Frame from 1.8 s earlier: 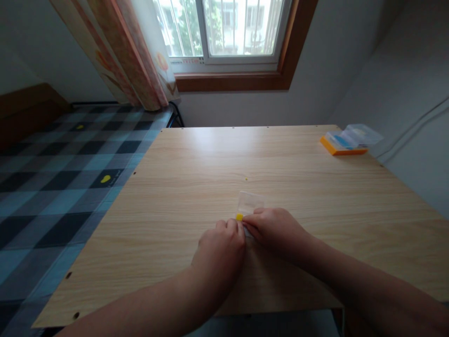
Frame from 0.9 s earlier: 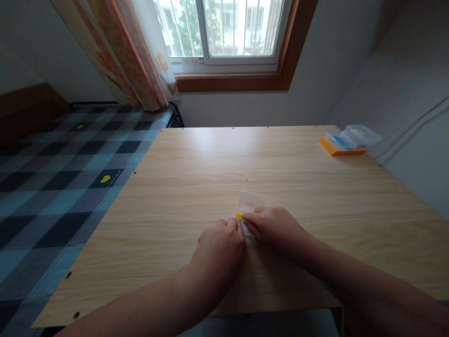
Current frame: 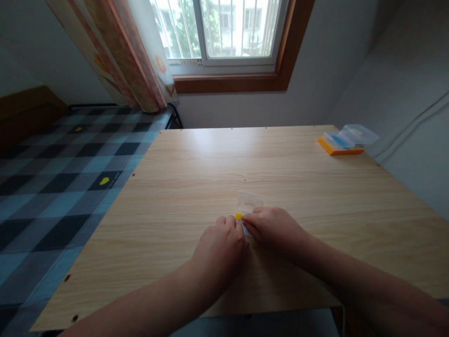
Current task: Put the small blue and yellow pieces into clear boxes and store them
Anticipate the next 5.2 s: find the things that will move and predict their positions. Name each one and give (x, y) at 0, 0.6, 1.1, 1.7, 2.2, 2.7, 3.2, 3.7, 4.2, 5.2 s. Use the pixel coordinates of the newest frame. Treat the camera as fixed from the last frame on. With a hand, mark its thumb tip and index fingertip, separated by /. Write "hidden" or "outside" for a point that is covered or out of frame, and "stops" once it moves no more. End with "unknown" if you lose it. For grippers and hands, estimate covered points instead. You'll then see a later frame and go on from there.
small clear plastic box with yellow contents: (248, 214) (248, 215) (248, 218) (249, 219) (250, 217) (252, 216) (257, 217) stops
tiny yellow piece: (246, 180) (246, 180) (246, 180) (246, 180) (244, 177) (258, 170) (255, 220) hidden hidden hidden
left hand: (239, 241)/(238, 236) (234, 244)/(236, 241) (235, 243)/(235, 241) (229, 241)/(233, 246) (236, 239)/(236, 244) (236, 239)/(238, 245) (240, 242)/(245, 246) stops
right hand: (250, 224)/(252, 230) (249, 226)/(250, 231) (252, 214)/(251, 220) (257, 186)/(251, 175) (246, 177)/(243, 177) (259, 171)/(258, 173) (260, 221)/(261, 228) (268, 224)/(264, 230) (267, 225)/(266, 232) (263, 225)/(263, 230)

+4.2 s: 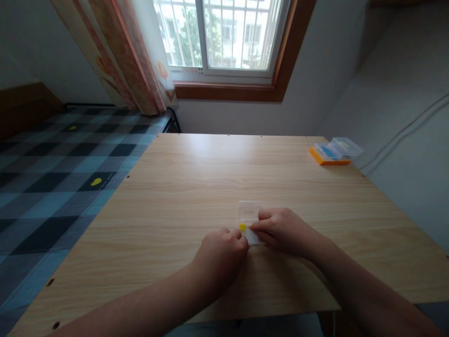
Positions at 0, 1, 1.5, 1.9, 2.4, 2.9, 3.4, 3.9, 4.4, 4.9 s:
small clear plastic box with yellow contents: (250, 224) (250, 224) (250, 223) (250, 224) (250, 224) (251, 216) (247, 210) (246, 208) (247, 208) (246, 201)
left hand: (234, 248)/(238, 254) (235, 247)/(238, 253) (234, 247)/(238, 252) (235, 248)/(238, 251) (233, 247)/(238, 251) (235, 236)/(235, 241) (235, 217)/(234, 216) (235, 210)/(236, 194) (237, 207)/(237, 197) (226, 191)/(231, 189)
right hand: (259, 231)/(258, 238) (255, 231)/(255, 236) (254, 232)/(256, 238) (254, 232)/(257, 239) (256, 225)/(252, 229) (262, 195)/(251, 195) (254, 207)/(251, 206) (251, 218)/(247, 209) (249, 218)/(245, 210) (249, 212)/(247, 201)

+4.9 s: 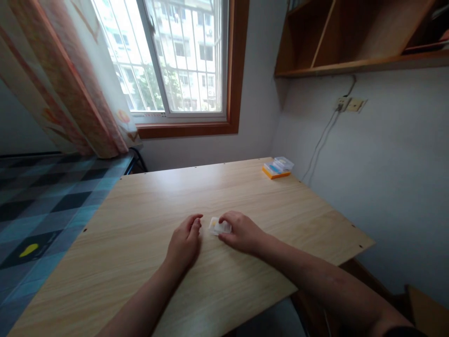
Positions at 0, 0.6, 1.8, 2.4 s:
small clear plastic box with yellow contents: (219, 226) (276, 164) (276, 166) hidden
left hand: (199, 220)/(204, 218) (198, 220)/(202, 218) (203, 224)/(206, 228) (205, 226)/(207, 225)
right hand: (222, 235)/(219, 225) (273, 167)/(277, 161) (282, 157)/(281, 155) (275, 165)/(276, 159)

